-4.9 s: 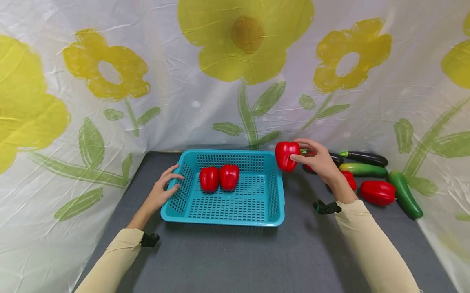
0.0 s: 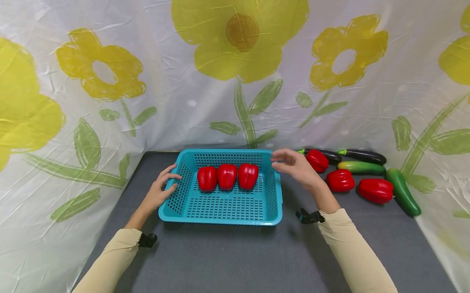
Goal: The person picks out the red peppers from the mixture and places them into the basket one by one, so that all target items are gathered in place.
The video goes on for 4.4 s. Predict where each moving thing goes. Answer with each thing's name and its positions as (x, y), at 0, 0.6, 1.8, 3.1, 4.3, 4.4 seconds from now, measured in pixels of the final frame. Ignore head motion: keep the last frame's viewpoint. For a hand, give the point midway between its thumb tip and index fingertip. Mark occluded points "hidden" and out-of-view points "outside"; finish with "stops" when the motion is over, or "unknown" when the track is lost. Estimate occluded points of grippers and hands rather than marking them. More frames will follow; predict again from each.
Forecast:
right hand: (267, 160) (281, 165) (324, 174) (337, 175) (329, 174) (328, 175)

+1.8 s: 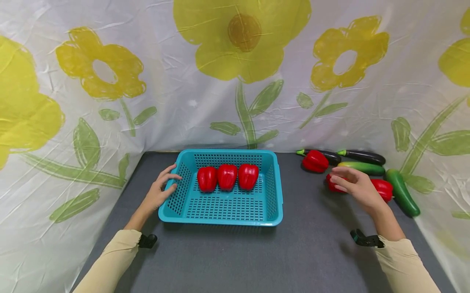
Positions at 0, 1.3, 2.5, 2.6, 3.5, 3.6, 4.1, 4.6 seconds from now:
red bell pepper: (338, 181) (340, 181) (336, 181) (336, 181) (337, 178) (336, 177) (333, 174) (322, 169)
right hand: (325, 175) (337, 175) (329, 175) (328, 175) (330, 173) (330, 172) (327, 170) (317, 166)

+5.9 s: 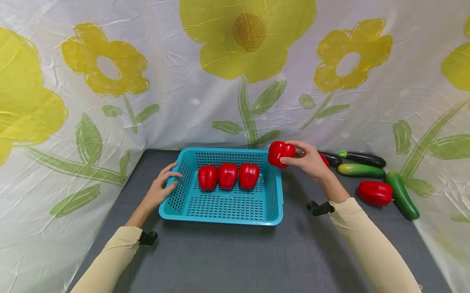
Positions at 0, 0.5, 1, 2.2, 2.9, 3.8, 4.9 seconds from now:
red bell pepper: (281, 154) (265, 154) (247, 157) (218, 172) (208, 183) (203, 193) (206, 200)
right hand: (277, 151) (258, 151) (240, 153) (212, 168) (203, 181) (199, 189) (202, 195)

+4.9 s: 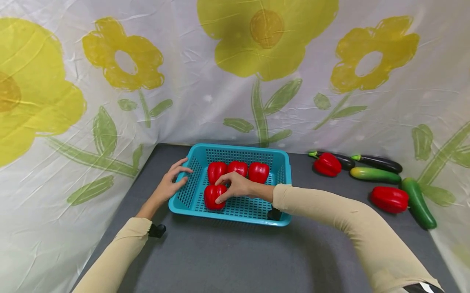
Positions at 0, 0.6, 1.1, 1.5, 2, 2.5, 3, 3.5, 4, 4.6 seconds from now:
right hand: (211, 192) (211, 194) (213, 195) (216, 195) (214, 193) (213, 193) (212, 192) (218, 185) (236, 174) (260, 170)

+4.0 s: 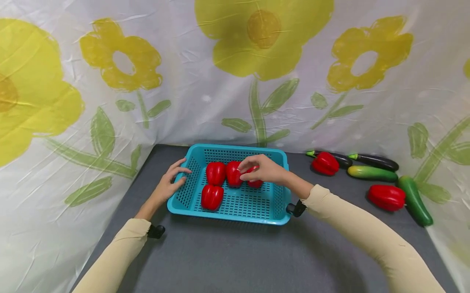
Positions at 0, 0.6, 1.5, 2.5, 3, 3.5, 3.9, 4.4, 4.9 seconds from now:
right hand: (235, 174) (258, 169) (299, 174) (348, 189) (377, 186) (392, 186) (389, 189) (380, 190) (377, 190)

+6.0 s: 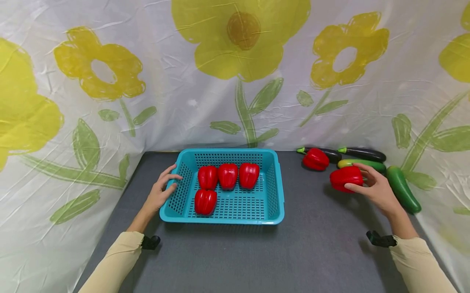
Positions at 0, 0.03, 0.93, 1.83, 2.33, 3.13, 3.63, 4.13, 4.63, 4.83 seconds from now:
long red bell pepper: (347, 179) (345, 179) (333, 177) (323, 171) (313, 164) (296, 160) (277, 160) (261, 164) (248, 171) (245, 174)
right hand: (342, 173) (341, 173) (326, 172) (316, 163) (308, 161) (293, 154) (274, 154) (257, 158) (244, 163) (239, 165)

